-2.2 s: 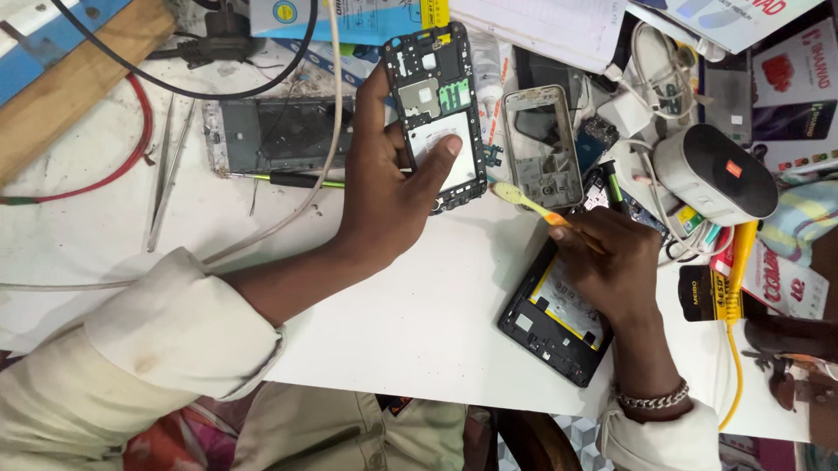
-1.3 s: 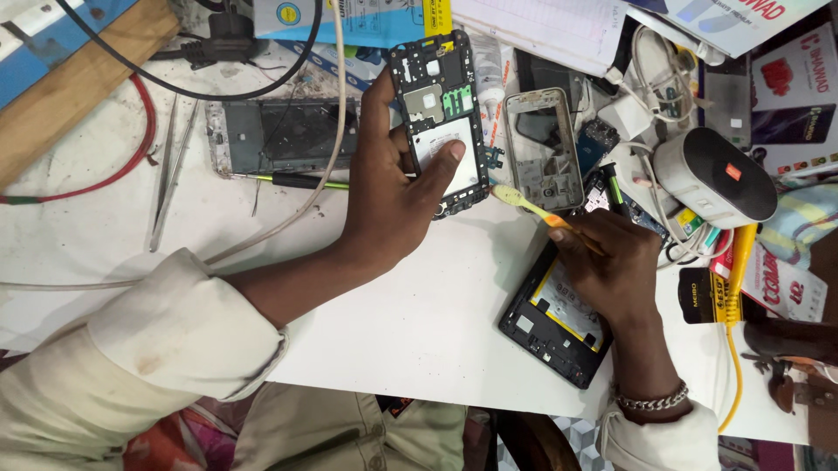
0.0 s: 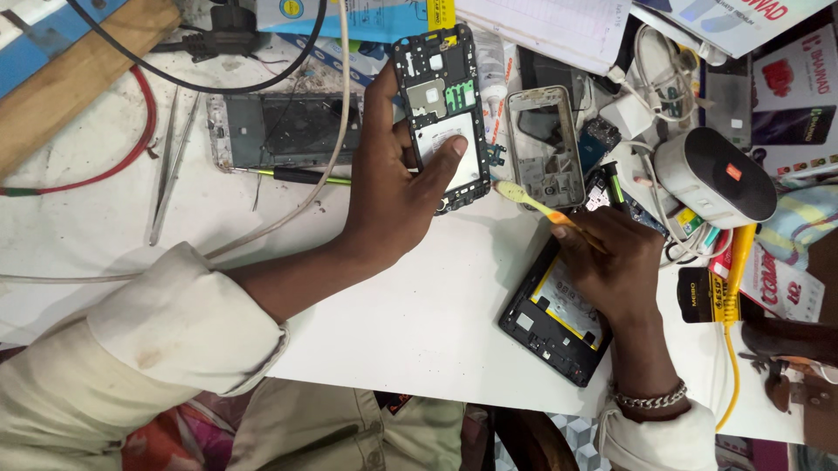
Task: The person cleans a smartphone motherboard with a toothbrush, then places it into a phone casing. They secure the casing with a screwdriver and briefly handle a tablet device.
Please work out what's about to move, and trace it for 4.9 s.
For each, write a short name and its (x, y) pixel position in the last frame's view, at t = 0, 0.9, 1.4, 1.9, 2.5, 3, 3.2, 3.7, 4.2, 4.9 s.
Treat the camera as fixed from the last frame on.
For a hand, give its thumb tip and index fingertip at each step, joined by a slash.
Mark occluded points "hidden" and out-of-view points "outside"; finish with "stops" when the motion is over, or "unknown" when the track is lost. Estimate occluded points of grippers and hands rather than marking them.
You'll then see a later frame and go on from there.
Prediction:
black phone chassis with white label: (441, 119) (445, 122) (446, 127) (444, 127) (442, 125) (446, 123) (448, 127) (460, 140) (455, 112) (438, 101)
yellow and orange toothbrush: (558, 217) (555, 219) (554, 219) (554, 219) (554, 217) (561, 220) (548, 227) (544, 231) (553, 219) (557, 214)
left hand: (462, 143)/(410, 65) (462, 144)/(414, 70) (463, 148)/(416, 67) (464, 145)/(416, 68) (458, 141)/(415, 68) (463, 142)/(416, 68) (465, 144)/(420, 69) (466, 146)/(419, 62) (482, 190)/(392, 55) (469, 180)/(356, 58)
right hand: (559, 225)/(565, 215) (555, 225)/(564, 219) (554, 226)/(561, 220) (552, 226)/(560, 220) (554, 227)/(561, 215) (564, 227)/(568, 218) (552, 233)/(561, 223) (547, 238)/(553, 226) (557, 226)/(560, 227) (562, 221)/(565, 214)

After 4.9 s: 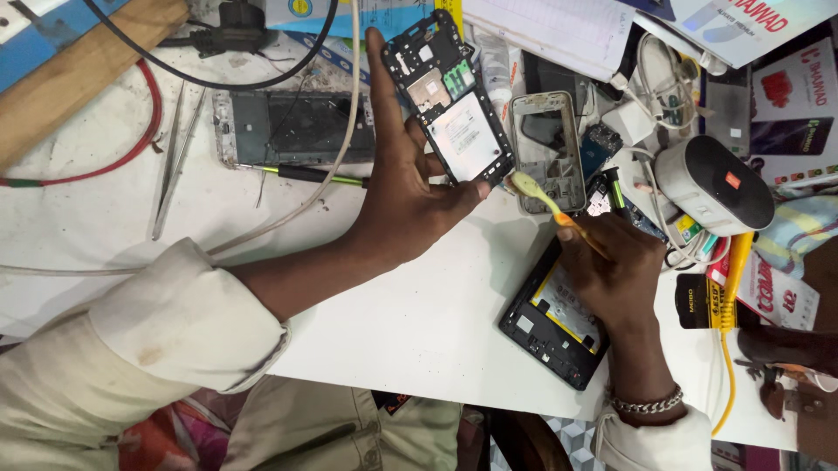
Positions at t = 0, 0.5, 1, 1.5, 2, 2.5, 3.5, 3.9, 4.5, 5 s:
black phone chassis with white label: (449, 103) (453, 104) (451, 105) (454, 103) (457, 104) (454, 107) (472, 113) (474, 110) (475, 112) (479, 115)
left hand: (477, 182)/(369, 58) (483, 180)/(374, 52) (481, 181)/(378, 53) (483, 180)/(379, 51) (482, 182)/(383, 53) (485, 181)/(385, 51) (483, 194)/(407, 49) (485, 193)/(406, 55) (487, 196)/(412, 58) (483, 195)/(420, 61)

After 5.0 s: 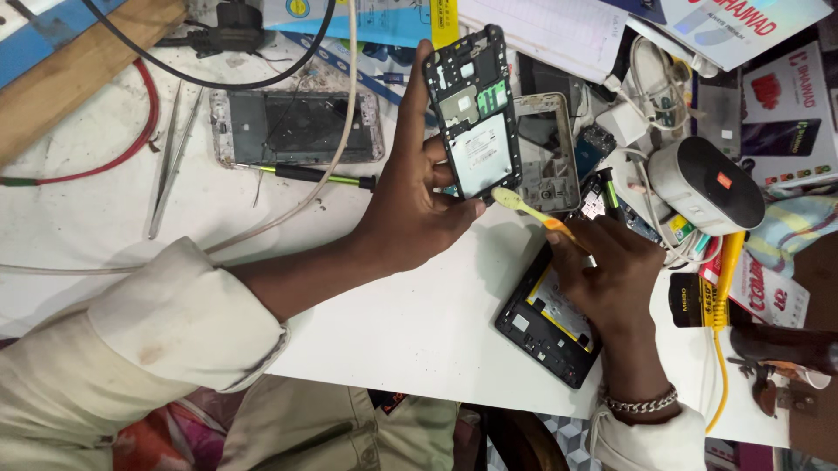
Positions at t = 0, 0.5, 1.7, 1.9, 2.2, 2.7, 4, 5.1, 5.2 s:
black phone chassis with white label: (473, 118) (471, 113) (503, 123) (507, 131) (524, 144) (538, 174) (520, 147) (469, 126) (466, 127)
yellow and orange toothbrush: (553, 224) (578, 217) (541, 233) (536, 238) (540, 233) (559, 225) (581, 216) (550, 215) (548, 216)
left hand: (478, 196)/(414, 65) (476, 191)/(433, 71) (472, 176)/(488, 135) (472, 183)/(488, 136) (483, 189)/(507, 161) (485, 211)/(506, 193) (473, 193)/(497, 169) (469, 192)/(461, 129) (468, 196)/(460, 125)
right hand: (555, 231)/(562, 223) (579, 221)/(585, 221) (546, 237)/(556, 231) (538, 243)/(550, 238) (544, 239)/(556, 232) (564, 230)/(574, 227) (578, 216)/(592, 217) (554, 228)/(559, 220) (551, 231)/(556, 225)

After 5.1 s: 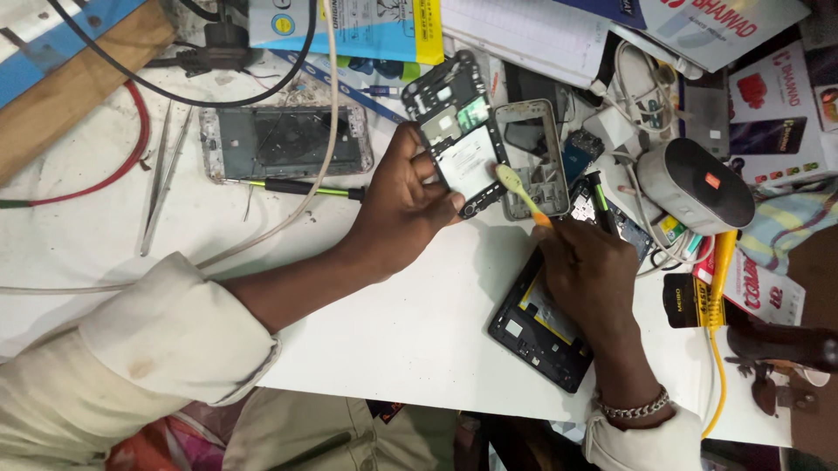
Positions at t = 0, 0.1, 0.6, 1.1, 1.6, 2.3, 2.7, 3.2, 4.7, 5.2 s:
black phone chassis with white label: (457, 133) (454, 135) (466, 141) (489, 173) (480, 170) (454, 142) (451, 147) (461, 151) (495, 231) (506, 265)
yellow and orange toothbrush: (541, 218) (540, 219) (522, 242) (520, 239) (569, 216) (690, 191) (671, 195) (647, 199) stops
silver phone casing frame: (532, 160) (532, 160) (532, 160) (532, 160) (532, 160) (532, 160) (532, 160) (532, 160) (603, 148) (561, 203)
left hand: (460, 197)/(449, 137) (459, 201)/(449, 133) (465, 214)/(459, 121) (476, 233)/(476, 139) (463, 214)/(479, 149) (428, 186)/(425, 62) (432, 194)/(417, 73) (423, 198)/(435, 88) (440, 201)/(455, 208) (459, 226)/(470, 242)
right hand: (545, 231)/(550, 223) (542, 234)/(548, 228) (521, 255)/(529, 249) (520, 249)/(526, 242) (569, 231)/(574, 237) (663, 207)/(669, 179) (625, 204)/(630, 196) (552, 188)/(565, 154) (667, 169)/(668, 172) (598, 225)/(606, 234)

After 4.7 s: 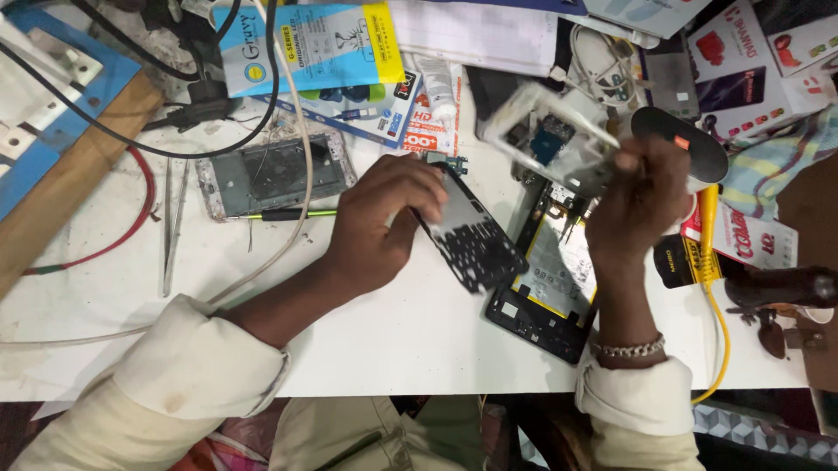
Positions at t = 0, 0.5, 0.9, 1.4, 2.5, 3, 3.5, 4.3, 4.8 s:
black phone chassis with white label: (469, 229) (483, 259) (497, 236) (410, 142) (415, 163) (443, 188) (444, 183) (455, 220) (449, 220)
silver phone casing frame: (550, 137) (504, 198) (508, 210) (470, 309) (448, 282) stops
teal smartphone motherboard: (446, 164) (446, 164) (446, 164) (446, 164) (484, 127) (440, 159) (464, 146) (443, 171) (440, 171)
left hand: (416, 209)/(427, 214) (436, 229)/(444, 243) (441, 222)/(464, 216) (359, 182)/(362, 172) (414, 179)/(400, 130) (436, 191)/(429, 151) (440, 204)/(415, 123) (452, 219)/(462, 181) (444, 211)/(449, 163)
right hand: (630, 144)/(633, 146) (566, 208)/(570, 216) (568, 249)/(561, 204) (475, 249)/(470, 244) (515, 157)/(515, 154) (476, 187)/(482, 164) (502, 184)/(509, 180) (456, 206)/(469, 161) (470, 196)/(479, 161)

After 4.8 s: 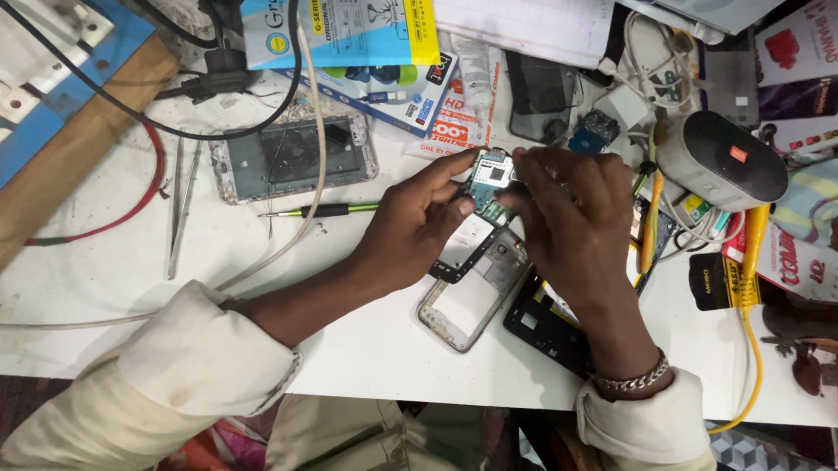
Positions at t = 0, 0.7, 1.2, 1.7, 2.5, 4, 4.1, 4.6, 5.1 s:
black phone chassis with white label: (474, 217) (474, 205) (483, 208) (474, 196) (480, 193) (479, 200) (479, 201) (477, 218) (475, 236)
teal smartphone motherboard: (491, 178) (507, 169) (483, 162) (486, 156) (487, 156) (481, 167) (481, 169) (481, 187) (483, 204)
left hand: (470, 207)/(480, 154) (467, 200)/(470, 141) (472, 208)/(467, 136) (469, 195)/(465, 128) (463, 196)/(456, 103) (462, 205)/(465, 129) (463, 206)/(465, 129) (469, 193)/(476, 166) (473, 195)/(454, 205)
right hand: (501, 195)/(516, 157) (530, 187)/(548, 164) (509, 202)/(498, 192) (510, 207)/(498, 188) (495, 202)/(535, 145) (505, 200)/(527, 142) (518, 191)/(526, 141) (514, 201)/(529, 160) (511, 207)/(514, 234)

